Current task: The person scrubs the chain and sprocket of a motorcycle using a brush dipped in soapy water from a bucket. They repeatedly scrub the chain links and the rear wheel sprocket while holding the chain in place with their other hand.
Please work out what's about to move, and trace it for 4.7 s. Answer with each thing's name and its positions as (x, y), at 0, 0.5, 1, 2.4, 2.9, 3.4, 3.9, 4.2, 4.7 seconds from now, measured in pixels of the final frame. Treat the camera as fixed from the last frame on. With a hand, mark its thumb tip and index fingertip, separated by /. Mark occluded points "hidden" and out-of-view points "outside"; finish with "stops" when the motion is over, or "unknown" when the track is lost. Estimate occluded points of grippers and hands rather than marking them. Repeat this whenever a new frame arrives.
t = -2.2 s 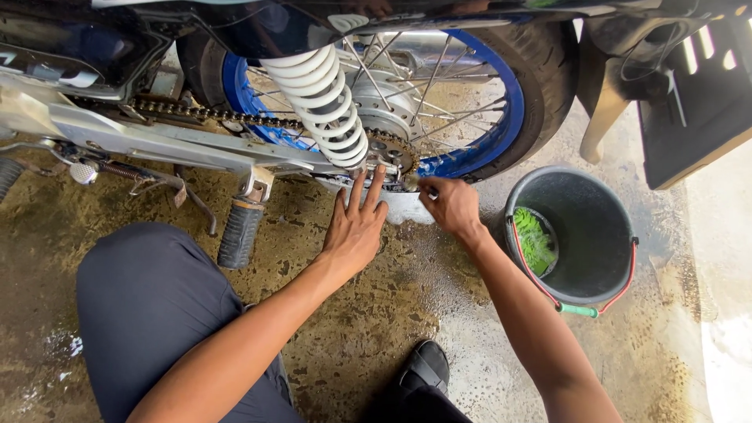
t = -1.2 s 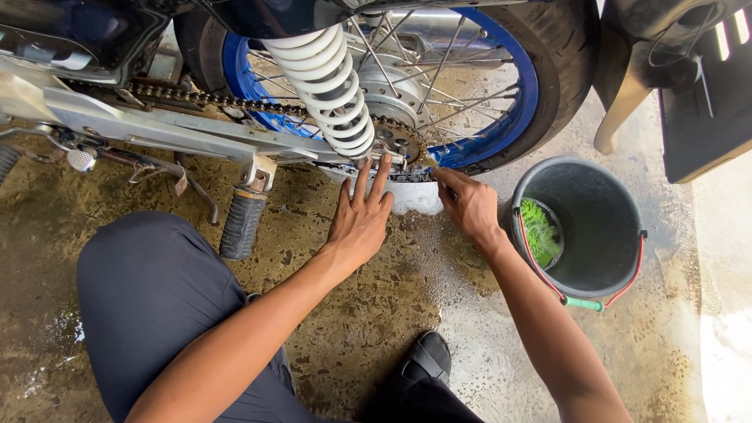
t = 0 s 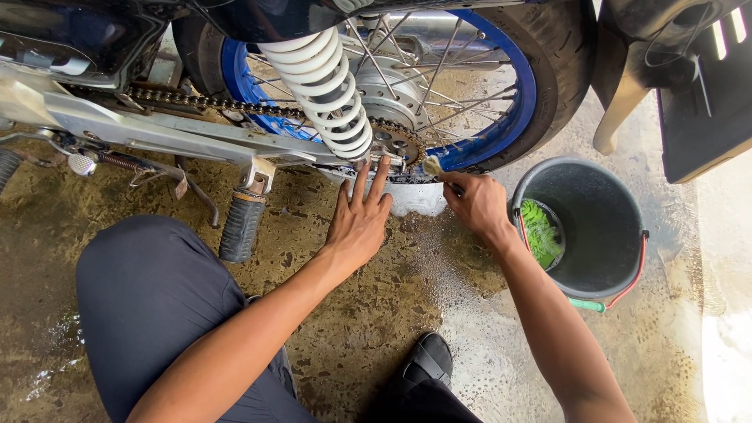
small scrubbing brush: (444, 176) (447, 174) (452, 176) (457, 172) (453, 168) (452, 175) (456, 179) (458, 174) (457, 167)
right hand: (450, 187)/(443, 182) (451, 180)/(447, 176) (458, 180)/(452, 172) (459, 179)/(453, 171) (456, 178)/(447, 169) (460, 177)/(453, 178) (464, 190)/(457, 185) (464, 180)/(454, 174) (462, 177)/(451, 173)

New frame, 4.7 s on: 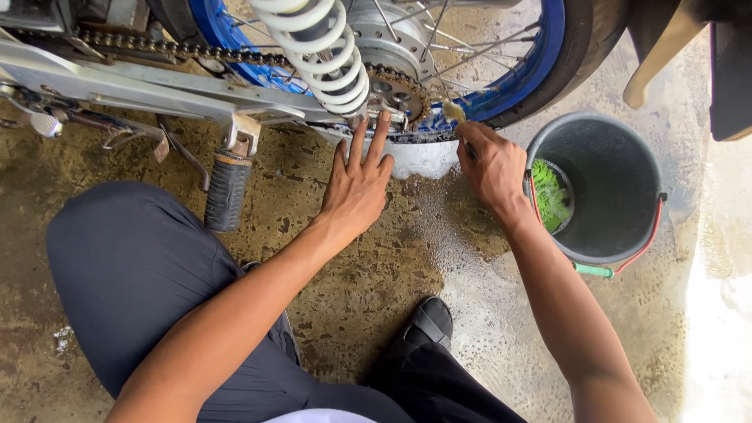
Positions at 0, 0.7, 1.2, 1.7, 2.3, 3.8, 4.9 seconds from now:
small scrubbing brush: (461, 125) (462, 124) (450, 129) (438, 133) (425, 135) stops
right hand: (466, 136)/(454, 132) (466, 143)/(456, 135) (453, 146)/(446, 137) (439, 137)/(434, 130) (424, 136)/(417, 128) (427, 137)/(419, 132) (424, 142)/(419, 135)

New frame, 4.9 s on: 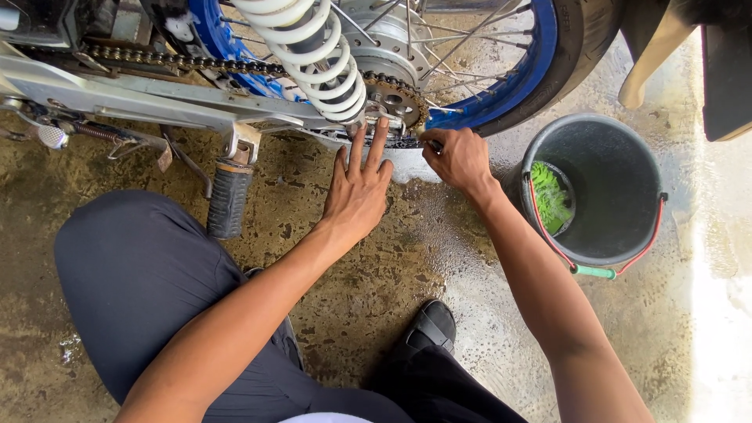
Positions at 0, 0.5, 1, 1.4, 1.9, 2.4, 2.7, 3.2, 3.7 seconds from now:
right hand: (423, 145)/(418, 139) (428, 146)/(422, 140) (427, 145)/(424, 140) (428, 150)/(420, 142) (425, 159)/(420, 152) (425, 156)/(421, 150) (428, 143)/(424, 136) (434, 138)/(428, 131) (440, 154)/(428, 145)

